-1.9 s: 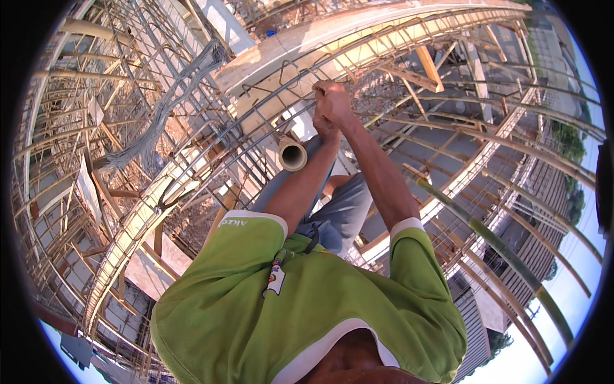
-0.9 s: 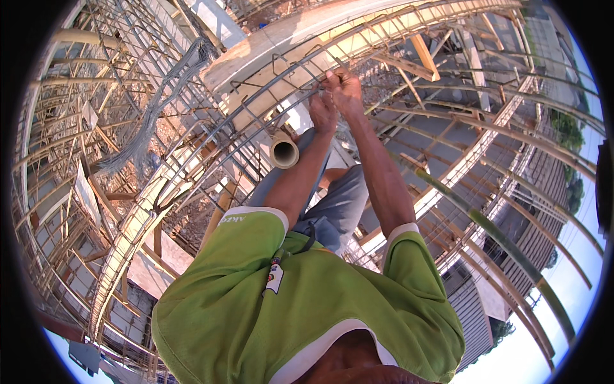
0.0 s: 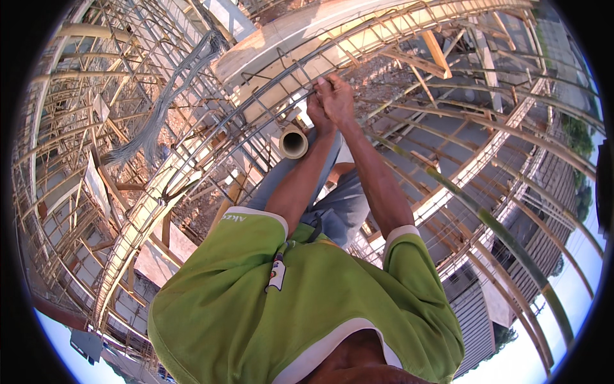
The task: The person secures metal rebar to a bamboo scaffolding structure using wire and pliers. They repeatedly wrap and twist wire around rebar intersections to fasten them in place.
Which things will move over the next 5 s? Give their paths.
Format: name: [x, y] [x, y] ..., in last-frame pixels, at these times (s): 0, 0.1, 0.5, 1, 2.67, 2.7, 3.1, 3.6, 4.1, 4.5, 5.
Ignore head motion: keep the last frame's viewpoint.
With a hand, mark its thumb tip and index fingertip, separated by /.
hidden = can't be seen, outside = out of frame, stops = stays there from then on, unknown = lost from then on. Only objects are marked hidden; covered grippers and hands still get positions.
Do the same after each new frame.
left hand: [333, 92]/[329, 91] [330, 94]/[326, 92] [322, 92]/[326, 93] [313, 95]/[321, 97] [319, 97]/[318, 97] [320, 97]/[319, 97] [319, 91]/[322, 92] stops
right hand: [320, 80]/[319, 84] [319, 79]/[319, 84] [323, 76]/[321, 79] [328, 88]/[323, 89] [315, 85]/[315, 88] [315, 85]/[316, 87] [324, 82]/[320, 82] [338, 80]/[336, 90] [327, 88]/[319, 79] [318, 76]/[319, 70] [318, 82]/[323, 75]

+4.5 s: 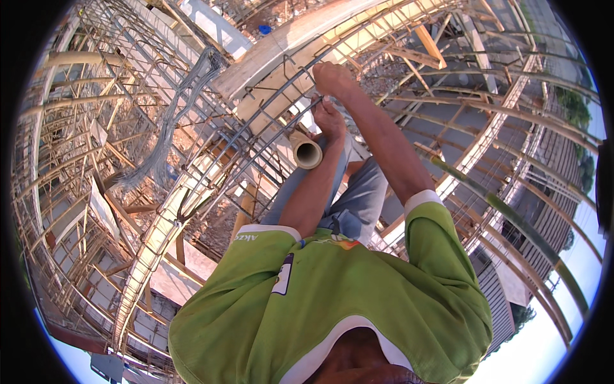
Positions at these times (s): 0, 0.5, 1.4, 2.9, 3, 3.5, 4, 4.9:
green-handled pliers: [189, 213] [189, 213] [189, 213] [189, 213] [190, 208] [184, 226] [236, 345] [385, 128]
thin piece of tie wire: [319, 94] [324, 96] [328, 98] hidden hidden hidden hidden [336, 95]
left hand: [326, 98]/[323, 95] [328, 98]/[329, 96] [336, 102]/[342, 106] [181, 205]/[178, 208] [180, 194]/[178, 199] [167, 216]/[166, 218] [150, 265]/[150, 247] [323, 103]/[332, 99]
right hand: [321, 82]/[321, 75] [322, 88]/[325, 81] [326, 93]/[325, 94] [351, 122]/[340, 124] [354, 142]/[345, 141] [343, 173]/[337, 169] [304, 227]/[294, 169] [386, 139]/[384, 137]

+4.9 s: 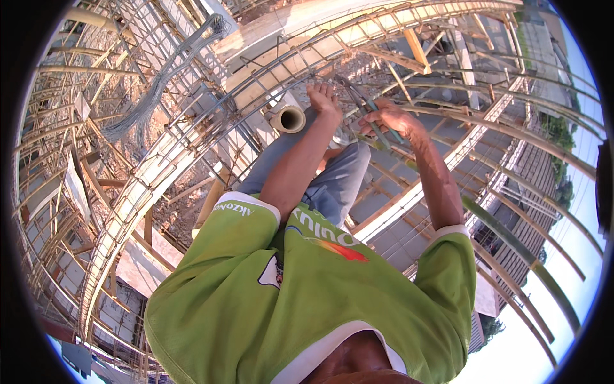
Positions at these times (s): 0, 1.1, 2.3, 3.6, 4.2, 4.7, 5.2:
green-handled pliers: [366, 108] [344, 93] [337, 104] [338, 106] [338, 105] [340, 110] [346, 112]
left hand: [308, 83]/[317, 84] [308, 83]/[332, 79] [334, 94]/[329, 98] [335, 84]/[339, 94] [332, 85]/[337, 94] [335, 85]/[341, 97] [317, 85]/[321, 91]
right hand: [367, 118]/[365, 118] [353, 104]/[354, 105] [345, 129]/[348, 133] [351, 129]/[356, 122] [343, 131]/[353, 130] [364, 119]/[341, 130] [342, 138]/[354, 126]

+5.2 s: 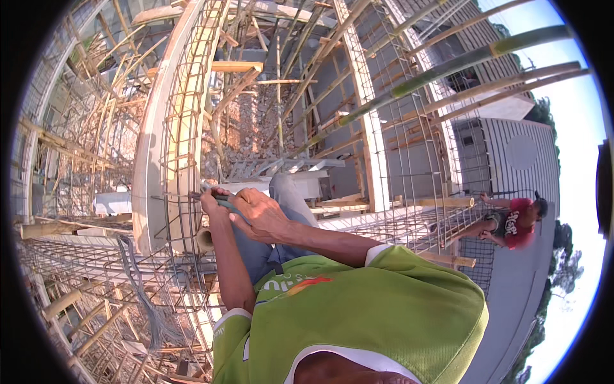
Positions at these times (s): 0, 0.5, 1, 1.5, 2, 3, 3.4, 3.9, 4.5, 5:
green-handled pliers: [219, 200] [216, 204] [210, 197] [210, 200] [239, 200] [252, 219] [277, 232] [283, 223] [301, 218] [321, 217]
left hand: [209, 188]/[214, 189] [189, 186]/[204, 189] [191, 183]/[193, 190] [192, 187]/[199, 191] [216, 185]/[222, 186] [227, 193]/[242, 196] [269, 200]/[267, 203] [264, 191]/[260, 199] [166, 212]/[177, 212] [160, 262]/[166, 268]
right hand: [235, 217]/[233, 200] [224, 197]/[217, 205] [221, 209]/[224, 207] [219, 211]/[230, 207] [252, 215]/[246, 239] [279, 215]/[274, 216] [271, 202]/[254, 215] [277, 209]/[276, 218] [300, 213]/[289, 214] [317, 213]/[312, 213]

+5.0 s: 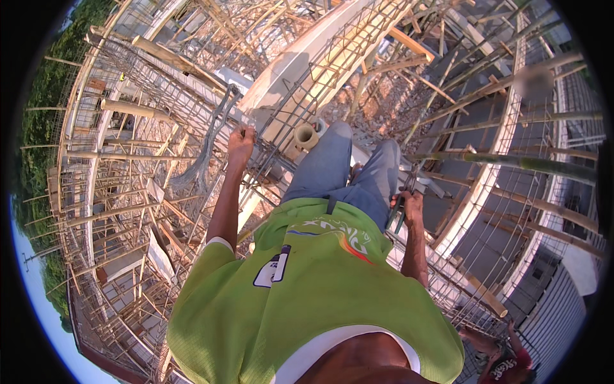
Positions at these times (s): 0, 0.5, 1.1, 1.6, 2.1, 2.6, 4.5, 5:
green-handled pliers: [404, 199] [393, 179] [396, 184] [393, 178] [391, 176] [394, 179] [333, 101] [343, 103]
left hand: [251, 127]/[252, 136] [271, 96]/[275, 99] [289, 84]/[289, 87] [284, 82]/[287, 84] [281, 84]/[283, 87] [291, 86]/[294, 85] stops
right hand: [403, 192]/[399, 191] [390, 185]/[396, 186] [394, 187]/[397, 190] [390, 183]/[394, 185] [388, 181]/[390, 186] [392, 182]/[395, 188] [330, 96]/[332, 99] [339, 97]/[342, 101]

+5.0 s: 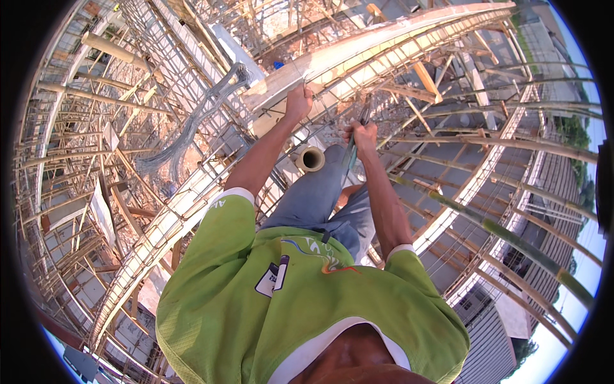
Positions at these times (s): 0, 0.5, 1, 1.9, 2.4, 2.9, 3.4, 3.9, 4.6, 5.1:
green-handled pliers: [358, 132] [350, 64] stops
thin piece of tie wire: hidden hidden hidden [304, 80] [313, 82] [353, 88] [342, 123] [337, 124] [323, 106] [326, 114]
left hand: [306, 90]/[308, 91] [309, 89]/[308, 93] [310, 88]/[309, 94] [306, 85]/[308, 82] [312, 88]/[314, 86] [312, 106]/[310, 85] [315, 106]/[304, 86] [318, 108]/[307, 86] [310, 106]/[307, 93] [311, 108]/[310, 94]
right hand: [352, 120]/[351, 124] [342, 72]/[357, 62] [336, 85]/[334, 75] [301, 82]/[302, 80] [318, 76]/[318, 77] [351, 82]/[348, 84] [342, 119]/[338, 120] [337, 124]/[330, 126] [323, 109]/[326, 115] [329, 123]/[330, 127]

